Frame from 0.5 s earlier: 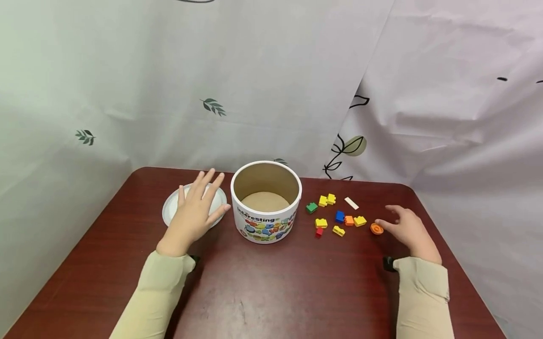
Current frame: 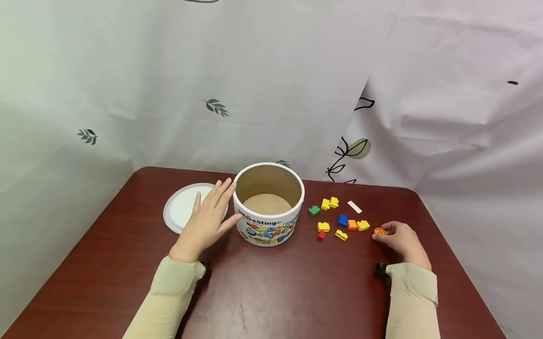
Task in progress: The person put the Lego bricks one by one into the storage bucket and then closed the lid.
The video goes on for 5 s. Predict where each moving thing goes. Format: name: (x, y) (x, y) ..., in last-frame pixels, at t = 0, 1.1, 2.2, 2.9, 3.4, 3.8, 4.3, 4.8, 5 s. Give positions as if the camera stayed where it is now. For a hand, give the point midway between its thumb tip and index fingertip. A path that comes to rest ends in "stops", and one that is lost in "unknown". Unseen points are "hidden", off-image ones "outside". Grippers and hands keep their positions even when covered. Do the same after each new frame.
round orange Lego piece: (380, 232) (380, 220) (331, 204) (315, 188) (294, 178) (277, 177) (266, 206) hidden hidden
right hand: (379, 235) (378, 224) (327, 205) (310, 189) (289, 179) (271, 178) (264, 175) (291, 175) (303, 181)

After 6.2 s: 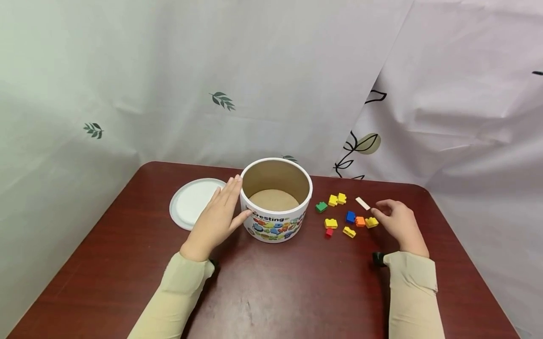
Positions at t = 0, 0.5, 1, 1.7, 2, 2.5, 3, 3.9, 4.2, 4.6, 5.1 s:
yellow Lego brick: (372, 222) (372, 221) (373, 221) (372, 215) (365, 210) (353, 202) (340, 195) (316, 187) (303, 179) (287, 176) hidden
right hand: (375, 209) (372, 223) (372, 224) (370, 217) (363, 211) (350, 202) (338, 195) (314, 189) (302, 181) (285, 176) (288, 172)

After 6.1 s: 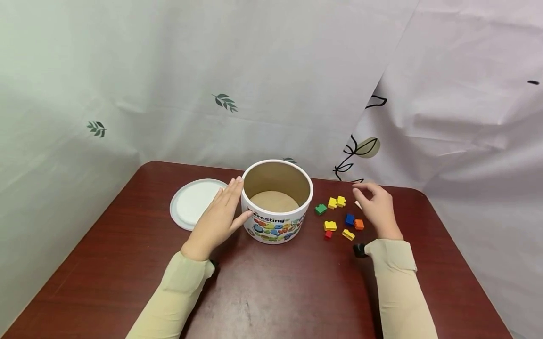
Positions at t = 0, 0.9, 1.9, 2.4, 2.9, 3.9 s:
flat white Lego strip: hidden (359, 204) (360, 203) (356, 199) (346, 189) (308, 174)
right hand: (352, 188) (362, 208) (363, 209) (359, 204) (348, 195) (307, 180)

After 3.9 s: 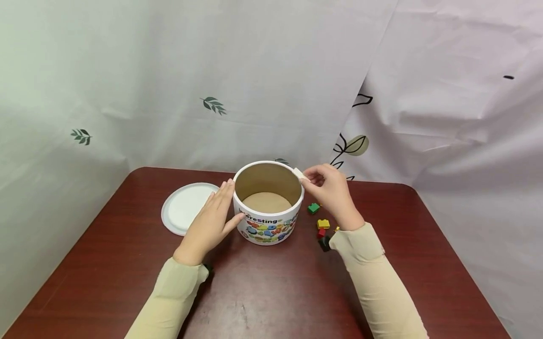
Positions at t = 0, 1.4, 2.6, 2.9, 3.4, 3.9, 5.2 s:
flat white Lego strip: (299, 173) (260, 203) stops
square orange Lego brick: (351, 221) (351, 221) (351, 221) (351, 221) (351, 220) (352, 220) (333, 198)
right hand: (299, 179) (286, 171) (346, 206) (348, 215) (349, 223) (349, 224) (331, 202)

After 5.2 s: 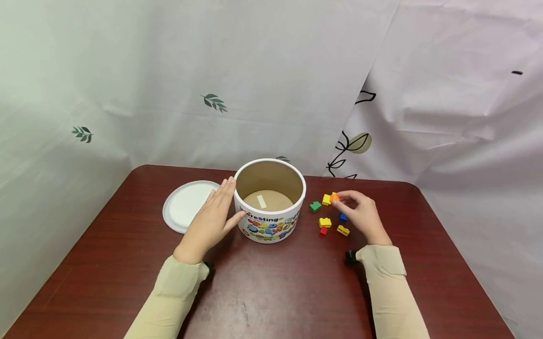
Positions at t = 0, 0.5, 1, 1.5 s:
square orange Lego brick: (335, 197) (325, 191) (303, 173) hidden
right hand: (333, 201) (325, 193) (300, 175) unknown

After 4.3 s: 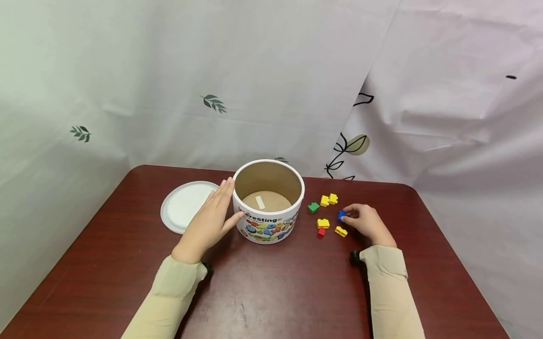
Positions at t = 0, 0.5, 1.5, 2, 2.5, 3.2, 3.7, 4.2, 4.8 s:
blue Lego brick: (342, 216) (342, 215) (338, 203) (328, 196) (318, 189) (301, 176) (279, 170) (269, 181) (265, 194)
right hand: (341, 217) (341, 217) (336, 207) (326, 199) (316, 191) (298, 178) (277, 172) (265, 181) (274, 176)

